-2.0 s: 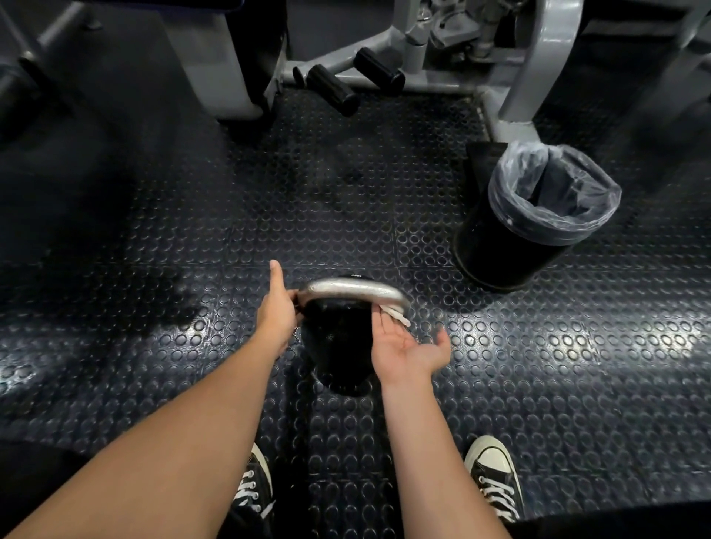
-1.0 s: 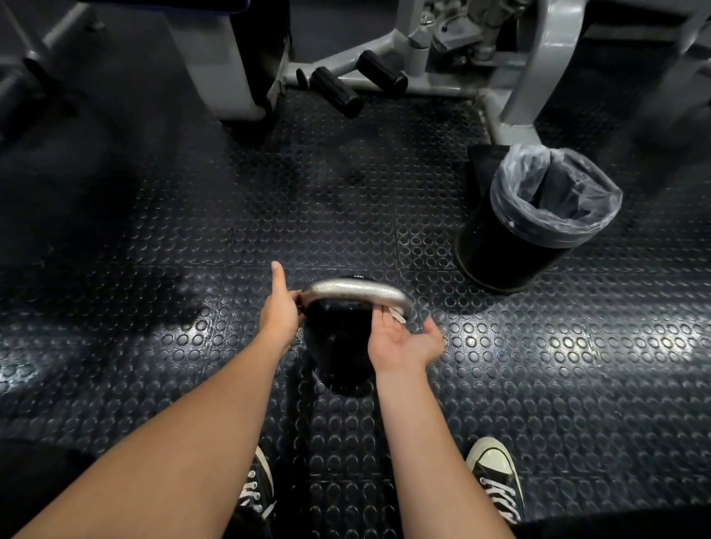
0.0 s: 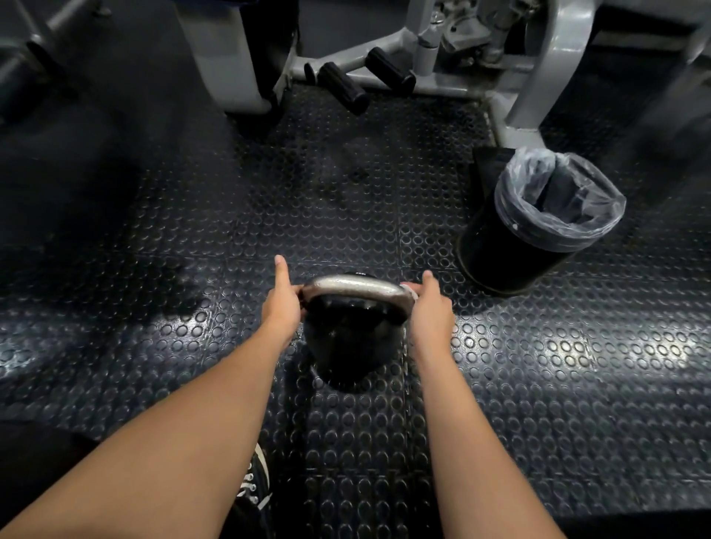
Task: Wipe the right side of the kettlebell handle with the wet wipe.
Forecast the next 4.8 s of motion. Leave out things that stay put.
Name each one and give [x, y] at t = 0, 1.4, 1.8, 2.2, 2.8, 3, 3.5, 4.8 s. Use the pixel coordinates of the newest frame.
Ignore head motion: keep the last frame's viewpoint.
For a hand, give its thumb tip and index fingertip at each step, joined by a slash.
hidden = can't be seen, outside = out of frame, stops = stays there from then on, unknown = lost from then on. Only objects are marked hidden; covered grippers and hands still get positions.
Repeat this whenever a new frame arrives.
white wet wipe: [410, 291] [390, 283] [394, 288] [398, 290] [386, 286] [399, 294] [393, 288] [398, 304]
right hand: [428, 272]/[395, 284] [398, 278]/[391, 287] [405, 288]/[391, 281] [409, 286]/[395, 280] [397, 283]/[387, 274] [406, 290]/[401, 285] [402, 283]/[397, 281] [408, 290]/[399, 283]

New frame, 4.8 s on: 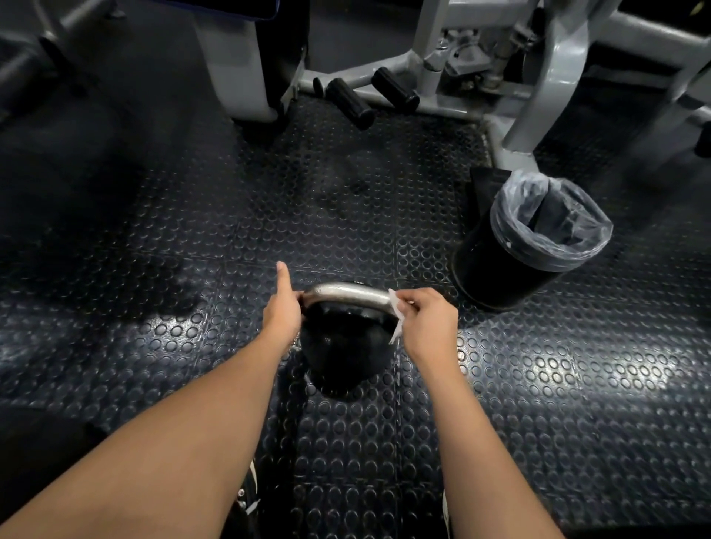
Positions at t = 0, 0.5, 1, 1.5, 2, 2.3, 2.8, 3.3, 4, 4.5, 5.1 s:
white wet wipe: [396, 313] [389, 310] [383, 304] [393, 312] [388, 299] [396, 310] [382, 310] [383, 308] [387, 317] [385, 320] [380, 315]
right hand: [406, 300]/[397, 294] [396, 307]/[393, 301] [386, 309]/[383, 306] [397, 320]/[393, 318] [393, 309]/[392, 305] [401, 308]/[398, 298] [384, 317]/[383, 313] [384, 319]/[383, 315] [382, 317]/[387, 317] [376, 323]/[380, 316] [373, 320]/[380, 314]

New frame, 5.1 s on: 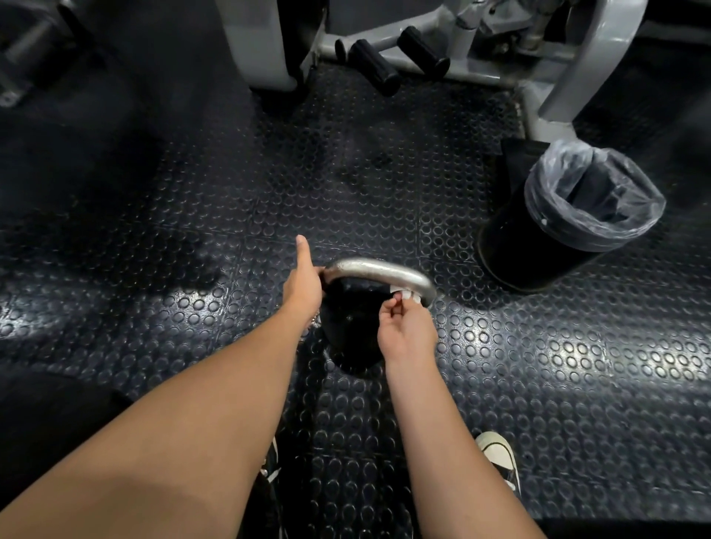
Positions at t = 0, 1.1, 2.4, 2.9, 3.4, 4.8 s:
white wet wipe: [404, 293] [405, 295] [406, 295] [413, 297] [383, 257] [392, 265]
right hand: [396, 298]/[404, 292] [399, 297]/[402, 286] [404, 299]/[407, 291] [415, 295]/[421, 295] [394, 248]/[391, 252] [398, 258]/[392, 260]

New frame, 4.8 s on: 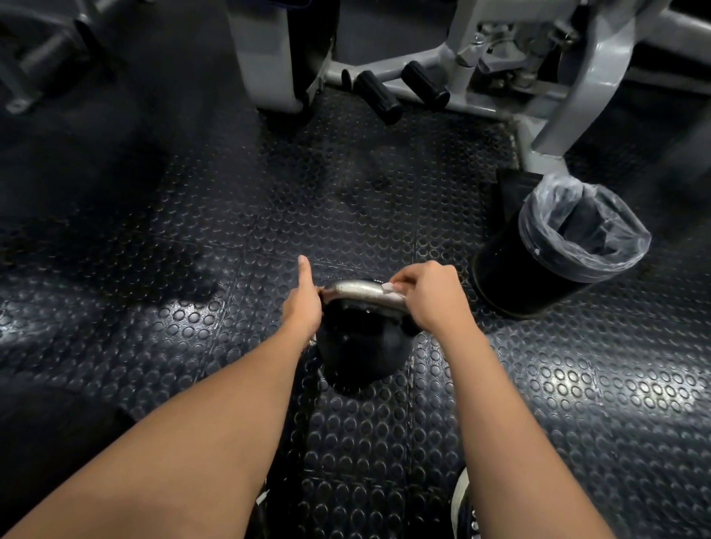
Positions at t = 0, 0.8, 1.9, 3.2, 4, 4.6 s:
white wet wipe: [390, 288] [383, 280] [391, 286] [397, 297] [388, 308] [405, 312]
right hand: [397, 282]/[391, 284] [392, 275]/[387, 284] [401, 285]/[395, 281] [410, 295]/[404, 282] [394, 315]/[396, 310] [409, 320]/[409, 333]

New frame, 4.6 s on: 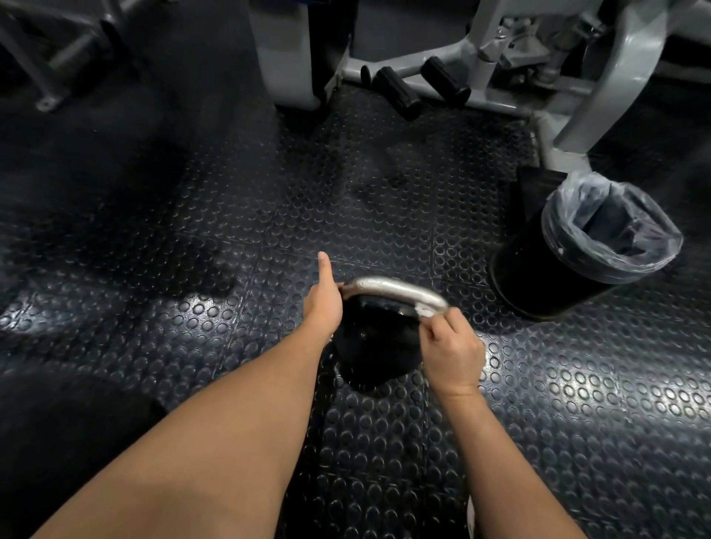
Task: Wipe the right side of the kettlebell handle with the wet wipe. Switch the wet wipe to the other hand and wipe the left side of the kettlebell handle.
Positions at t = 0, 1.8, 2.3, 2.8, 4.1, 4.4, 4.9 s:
white wet wipe: [425, 310] [408, 281] [402, 297] [396, 314] [399, 324] [435, 274] [454, 220]
left hand: [319, 247]/[352, 293] [322, 249]/[354, 291] [322, 248]/[354, 296] [323, 248]/[356, 292] [341, 247]/[351, 280] [378, 236]/[380, 268] [448, 206]/[432, 235]
right hand: [429, 319]/[430, 332] [409, 306]/[417, 296] unknown

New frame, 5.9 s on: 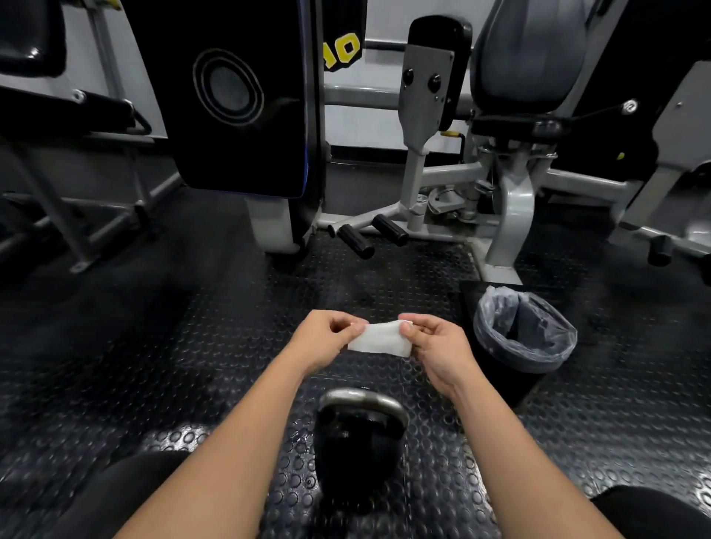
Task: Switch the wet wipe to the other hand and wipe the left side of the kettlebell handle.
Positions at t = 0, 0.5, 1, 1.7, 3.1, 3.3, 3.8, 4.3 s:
white wet wipe: [381, 338] [390, 337] [383, 336] [330, 364] [323, 389] [318, 394] [319, 394] [327, 387]
left hand: [362, 322]/[367, 323] [366, 317]/[370, 317] [385, 323]/[388, 335] [324, 350]/[324, 353] [311, 387]/[324, 388] [308, 394]/[321, 400] [310, 392]/[322, 399] [316, 380]/[323, 394]
right hand: [398, 328]/[396, 320] [410, 320]/[408, 323] [389, 322]/[387, 321] [401, 388]/[394, 382] [399, 393]/[389, 399] [400, 393]/[393, 396] stops

